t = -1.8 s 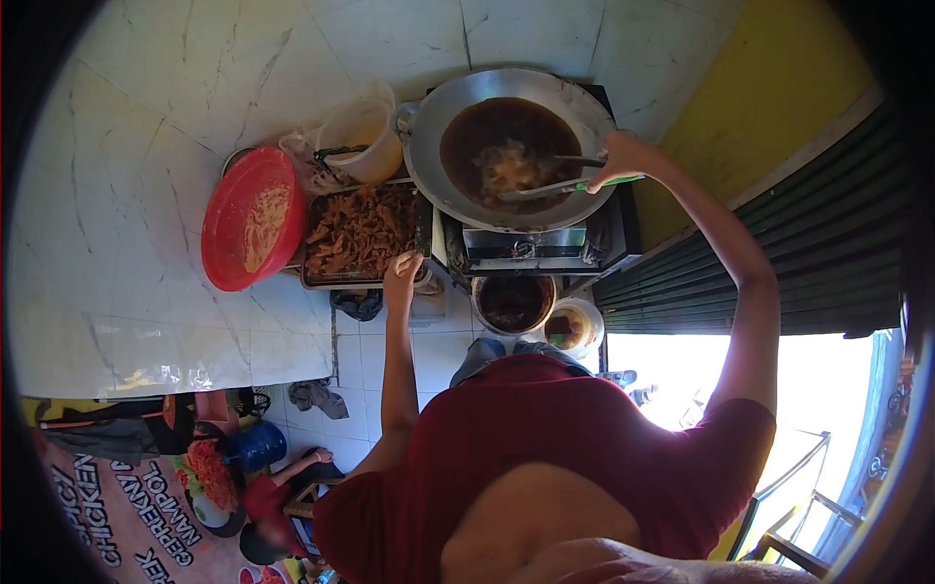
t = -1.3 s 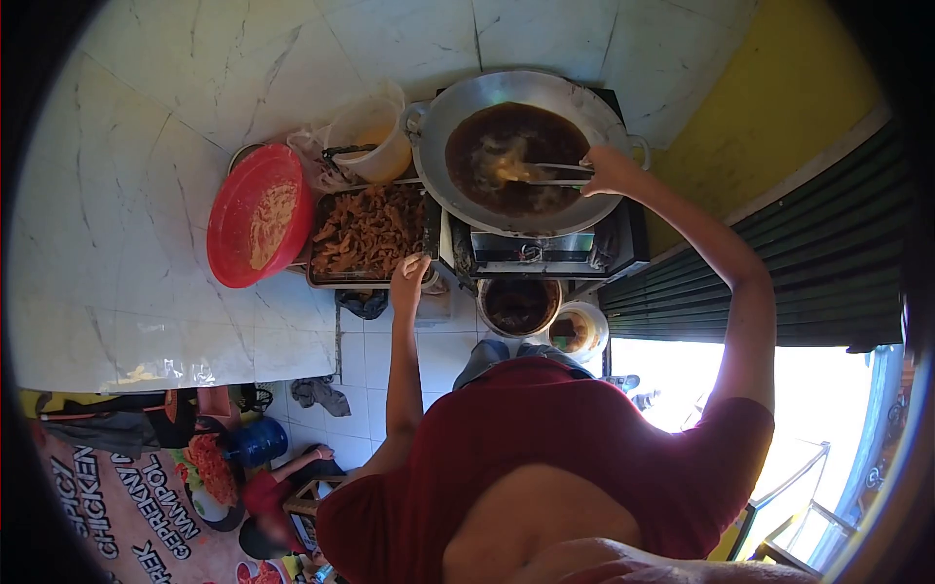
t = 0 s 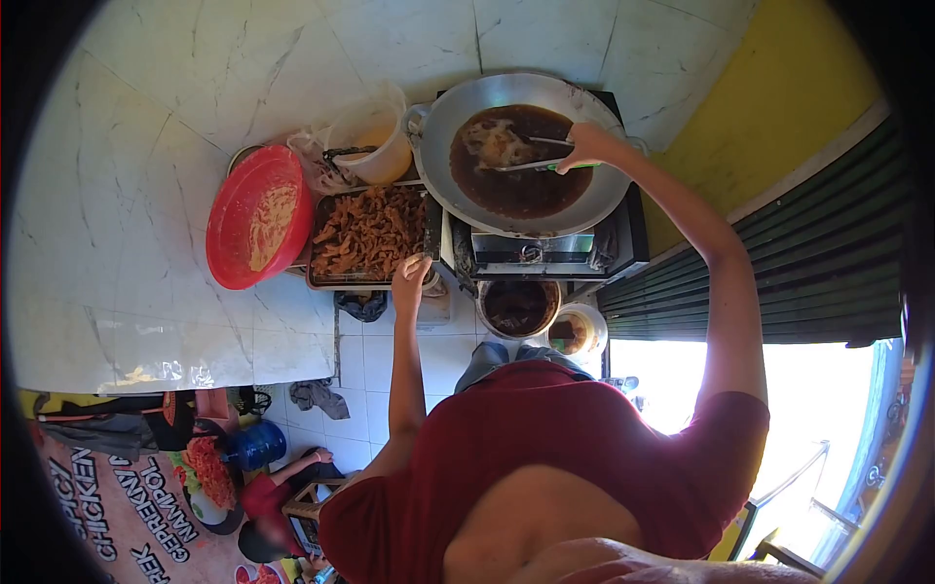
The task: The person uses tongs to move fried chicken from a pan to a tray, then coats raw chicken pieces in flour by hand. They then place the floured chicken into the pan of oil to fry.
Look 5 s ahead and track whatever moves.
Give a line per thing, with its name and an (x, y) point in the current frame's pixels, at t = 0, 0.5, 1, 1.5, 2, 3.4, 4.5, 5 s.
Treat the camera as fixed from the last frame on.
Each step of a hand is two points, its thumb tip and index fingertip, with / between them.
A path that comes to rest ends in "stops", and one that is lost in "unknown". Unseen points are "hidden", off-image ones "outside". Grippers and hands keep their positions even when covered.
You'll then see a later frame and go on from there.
metal tongs with green grips: (544, 155) (532, 174) (578, 169) (551, 137) (530, 168) (545, 160) (570, 169) (580, 157)
golden battered chicken piece: (498, 146) (483, 173) (534, 169) (511, 137) (481, 166) (492, 178) (506, 171) (536, 156)
right hand: (567, 172)/(579, 152) (565, 192)/(558, 162) (611, 185)/(615, 166) (572, 155)/(579, 135) (560, 184)/(564, 165) (568, 176)/(573, 153) (595, 189)/(604, 163) (602, 173)/(608, 154)

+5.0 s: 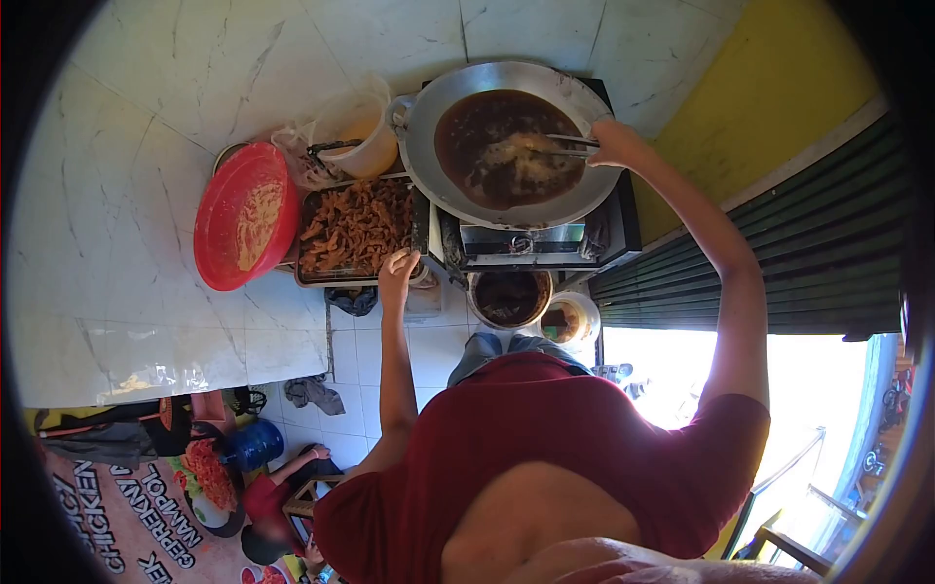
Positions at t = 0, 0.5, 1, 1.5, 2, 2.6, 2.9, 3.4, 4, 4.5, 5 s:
metal tongs with green grips: (570, 146) (547, 161) (562, 182) (582, 152) (576, 128) (567, 138) (537, 140) (519, 171) (569, 155) (542, 141) (524, 164)
golden battered chicken piece: (524, 146) (510, 159) (508, 183) (531, 155) (510, 128) (480, 133) (477, 133) (460, 146) (479, 170) (492, 178) (454, 161)
right hand: (593, 162)/(598, 143) (571, 177)/(576, 156) (598, 196)/(594, 170) (610, 169)/(608, 143) (599, 145)/(615, 121) (591, 156)/(606, 132) (556, 155)/(564, 133) (554, 183)/(544, 157) (595, 175)/(608, 149) (556, 156)/(584, 145) (554, 179)/(553, 150)

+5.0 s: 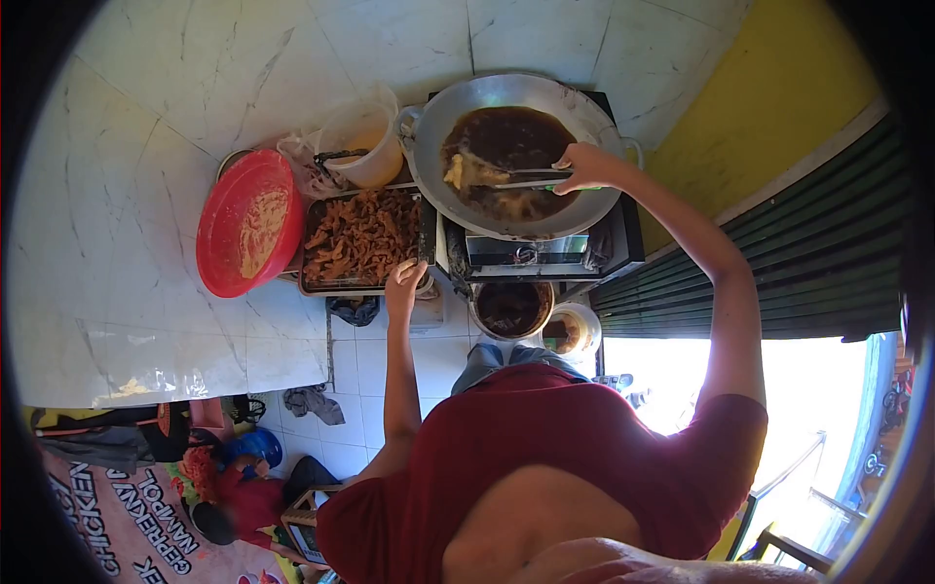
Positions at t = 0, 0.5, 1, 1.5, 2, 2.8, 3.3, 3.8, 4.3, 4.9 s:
metal tongs with green grips: (532, 177) (557, 191) (587, 179) (594, 166) (560, 170) (579, 181) (582, 156) (598, 153) (543, 143) (543, 182)
golden battered chicken piece: (463, 172) (489, 187) (486, 180) (502, 187) (516, 189) (543, 171) (549, 149) (543, 133) (506, 132) (483, 171)
right hand: (561, 191)/(559, 163) (586, 211)/(584, 180) (618, 197)/(627, 176) (620, 184)/(645, 175) (582, 185)/(605, 174) (612, 194)/(609, 166) (607, 176)/(614, 151) (615, 173)/(640, 171) (558, 150)/(581, 157) (567, 200)/(573, 183)

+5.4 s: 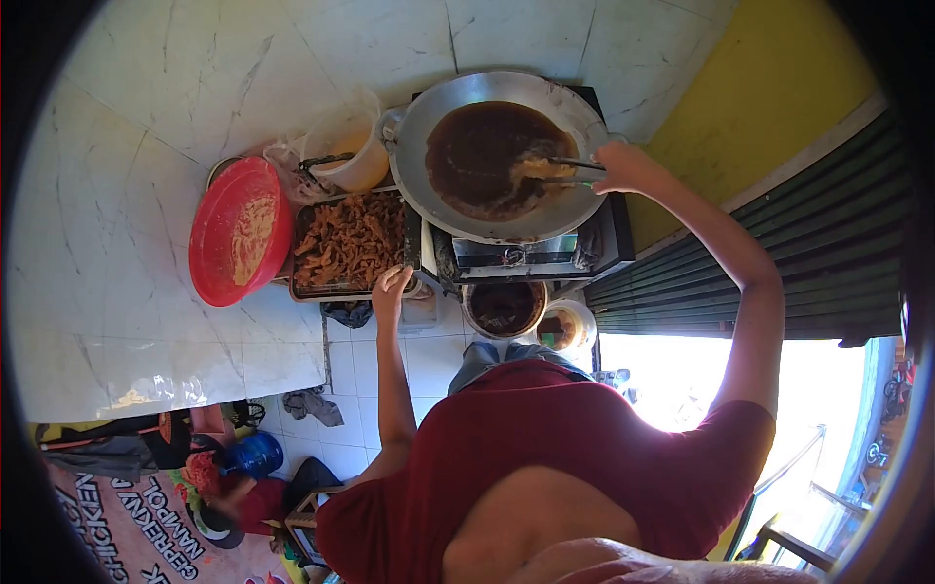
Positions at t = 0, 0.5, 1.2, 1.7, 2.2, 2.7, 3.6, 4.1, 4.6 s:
metal tongs with green grips: (579, 171) (536, 132) (536, 186) (576, 173) (579, 161) (537, 170) (548, 152) (554, 135) (547, 163)
golden battered chicken piece: (538, 168) (501, 127) (487, 182) (533, 176) (536, 149) (464, 181) (499, 156) (508, 124) (511, 151)
right hand: (600, 191)/(605, 167) (556, 151)/(563, 134) (570, 206)/(573, 182) (609, 200)/(613, 168) (597, 181)/(616, 167) (561, 186)/(563, 156) (573, 168)/(580, 149) (576, 156)/(582, 134) (568, 184)/(578, 162)

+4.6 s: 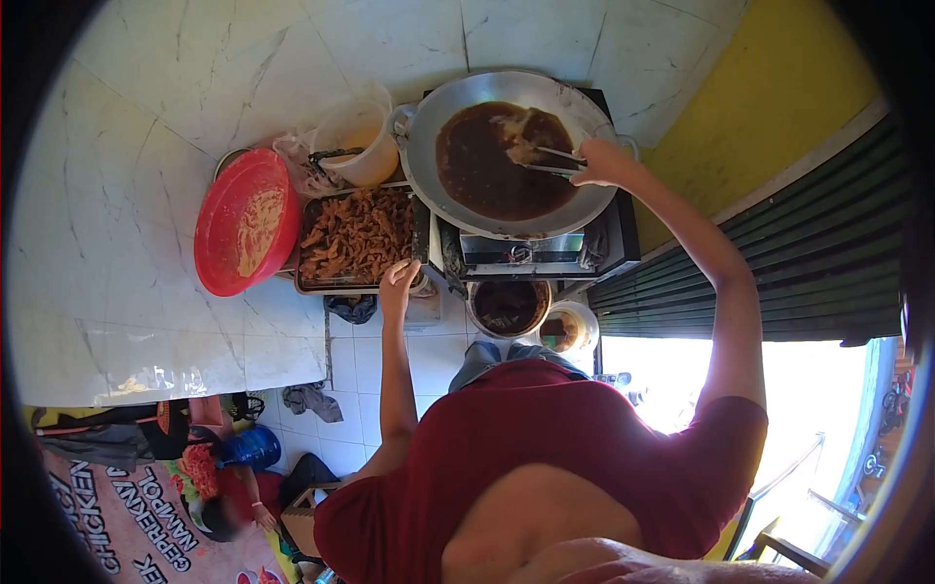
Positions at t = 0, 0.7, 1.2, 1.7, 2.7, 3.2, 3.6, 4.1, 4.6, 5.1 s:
metal tongs with green grips: (557, 162) (538, 194) (537, 197) (550, 180) (564, 161) (520, 187) (532, 191) (560, 177) (566, 154) (383, 190)
golden battered chicken piece: (522, 149) (478, 183) (468, 189) (484, 177) (515, 148) (481, 200) (487, 202) (508, 170) stops
left hand: (416, 264)/(407, 261) (415, 264)/(408, 261) (415, 264)/(408, 261) (415, 264)/(408, 263) (415, 264)/(407, 263) (415, 264)/(408, 261) (416, 264)/(409, 261) (416, 264)/(402, 258) (412, 301)/(402, 294) (455, 479)/(453, 483)
right hand: (577, 183)/(586, 162) (570, 210)/(566, 179) (569, 217)/(567, 186) (576, 200)/(583, 178) (582, 178)/(605, 168) (550, 206)/(547, 177) (562, 211)/(553, 176) (596, 200)/(592, 173) (604, 179)/(594, 148) (426, 199)/(405, 157)

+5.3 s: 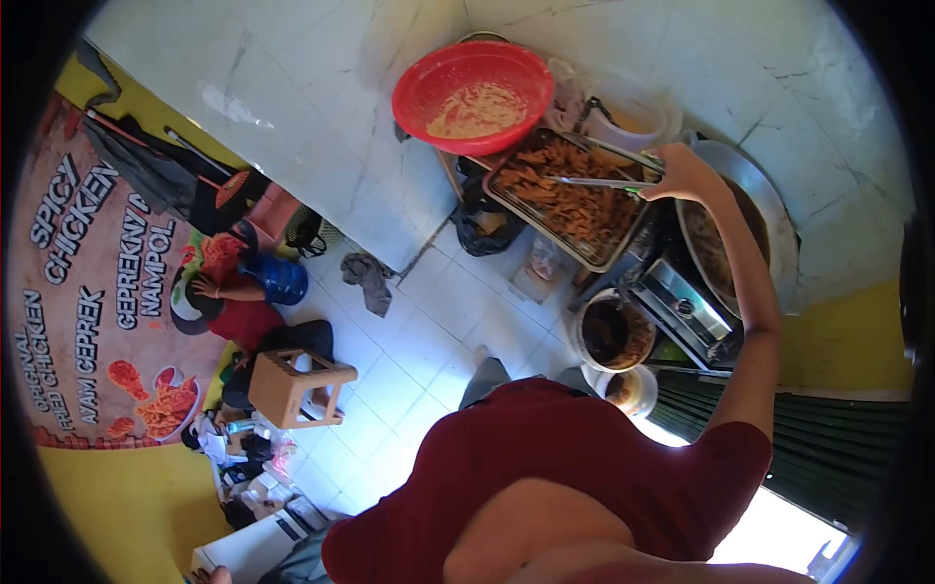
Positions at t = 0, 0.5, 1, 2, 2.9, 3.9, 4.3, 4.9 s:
metal tongs with green grips: (619, 168) (576, 178) (607, 202) (592, 199) stops
raw chicken piece: hidden hidden hidden hidden hidden (560, 77) (520, 63) (479, 116)
clear plastic bag: (565, 91) (565, 91) (565, 91) (565, 91) (567, 75) (560, 61) (551, 54) (551, 54)
left hand: (454, 440)/(449, 442) (385, 269)/(385, 265) (486, 138)/(482, 122) (458, 126)/(467, 128) (553, 70)/(555, 58) (546, 68)/(551, 66) (509, 64)/(517, 74) (466, 115)/(462, 124)
right hand: (649, 193)/(650, 155) (575, 202)/(597, 190) (593, 212)/(618, 220) (550, 111)/(555, 112) (563, 96)/(565, 102) (562, 78)/(565, 82) (523, 59)/(520, 60) (484, 110)/(491, 105)

